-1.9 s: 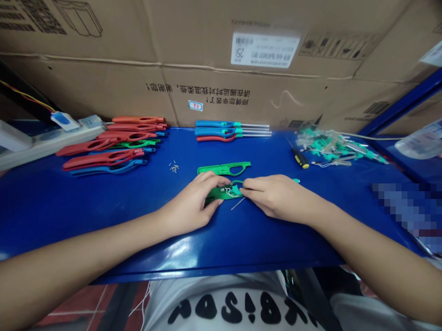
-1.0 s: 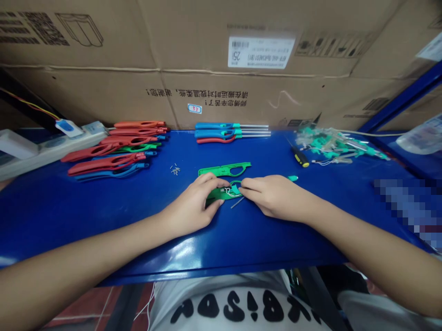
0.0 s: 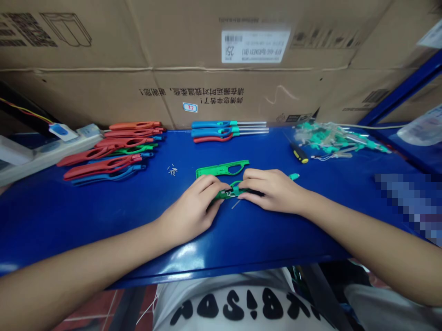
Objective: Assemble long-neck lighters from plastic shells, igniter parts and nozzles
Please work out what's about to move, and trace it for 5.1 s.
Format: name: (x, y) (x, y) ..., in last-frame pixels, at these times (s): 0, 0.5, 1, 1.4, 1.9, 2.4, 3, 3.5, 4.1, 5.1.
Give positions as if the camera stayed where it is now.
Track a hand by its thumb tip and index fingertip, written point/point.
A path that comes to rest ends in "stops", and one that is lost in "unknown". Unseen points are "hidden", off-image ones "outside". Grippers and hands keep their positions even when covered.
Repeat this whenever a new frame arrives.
right hand: (240, 196)/(239, 191) (240, 195)/(239, 191) (240, 195)/(240, 190) (245, 195)/(244, 187) (243, 191)/(235, 182) (246, 189)/(240, 179) (253, 193)/(248, 192) (253, 196)/(251, 193) (250, 194)/(244, 190) (248, 195)/(245, 186)

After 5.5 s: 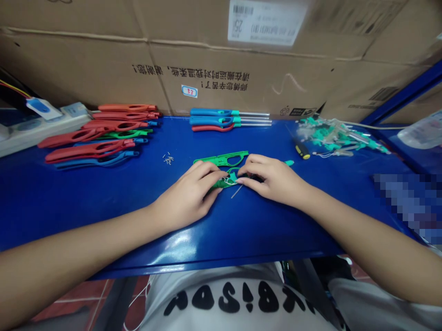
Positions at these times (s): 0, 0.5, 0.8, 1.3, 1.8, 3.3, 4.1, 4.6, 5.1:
right hand: (239, 180)/(239, 179) (236, 182)/(236, 182) (236, 182)/(233, 177) (235, 182)/(234, 175) (239, 189)/(240, 179) (238, 186)/(241, 180) (269, 182)/(269, 179) (275, 175)/(274, 185) (260, 182)/(261, 185)

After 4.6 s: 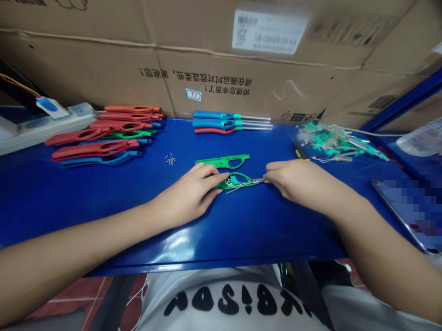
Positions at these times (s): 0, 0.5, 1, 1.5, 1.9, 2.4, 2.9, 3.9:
left hand: (220, 188)/(233, 177) (220, 190)/(236, 180) (221, 189)/(235, 180) (217, 192)/(231, 188) stops
right hand: (275, 178)/(274, 188) (260, 184)/(260, 187) (250, 180)/(258, 181) (250, 186)/(245, 182) (245, 190)/(240, 188) (244, 189)/(238, 188) (249, 182)/(248, 180) (252, 185)/(250, 186)

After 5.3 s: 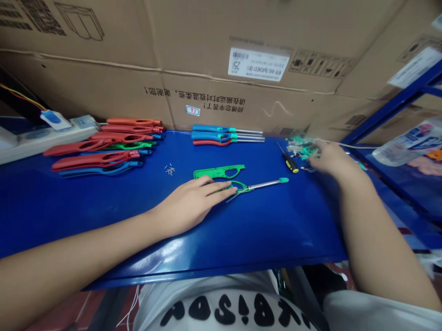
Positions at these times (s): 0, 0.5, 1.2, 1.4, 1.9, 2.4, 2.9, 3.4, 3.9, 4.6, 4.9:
small translucent gas valve part: hidden hidden hidden hidden hidden (293, 154) (224, 175) (213, 167) (223, 183) (224, 188) (223, 187)
left hand: (215, 199)/(235, 190) (215, 197)/(229, 182) (219, 197)/(231, 185) (219, 197)/(231, 185) (218, 197)/(231, 186) (219, 197)/(230, 186) (226, 188)/(232, 181) (220, 171)/(217, 177) (221, 183)/(217, 196) (223, 188)/(223, 196) (223, 186)/(219, 199)
right hand: (307, 158)/(306, 151) (297, 150)/(298, 145) (294, 155)/(290, 152) (295, 156)/(291, 153) (292, 149)/(292, 149) (291, 153)/(294, 157) (229, 182)/(233, 181) (241, 199)/(239, 199) (235, 188)/(236, 188) (234, 188)/(229, 187) (235, 188)/(233, 190)

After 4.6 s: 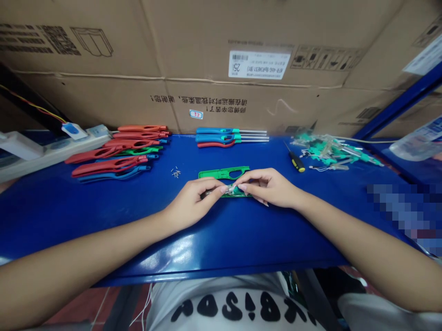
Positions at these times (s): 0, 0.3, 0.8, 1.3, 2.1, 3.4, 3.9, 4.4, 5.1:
left hand: (227, 189)/(228, 198) (226, 187)/(223, 200) (226, 188)/(226, 199) (226, 189)/(228, 197) (227, 191)/(231, 195) (231, 192)/(223, 207) (230, 190)/(224, 205) (230, 190)/(222, 206) (222, 188)/(219, 191)

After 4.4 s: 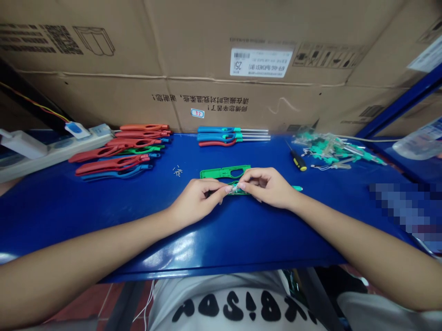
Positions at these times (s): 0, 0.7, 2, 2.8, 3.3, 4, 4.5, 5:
small translucent gas valve part: (231, 188) (224, 187) (223, 190) stops
left hand: (232, 188)/(223, 205) (224, 187)/(221, 189) (218, 191)/(222, 196) (219, 195)/(223, 193) stops
right hand: (236, 187)/(240, 190) (239, 181)/(235, 180) (240, 184)/(233, 183) (242, 191)/(230, 189) (247, 196)/(232, 193) (250, 194)/(247, 194) (248, 194)/(247, 194) (247, 190)/(248, 192)

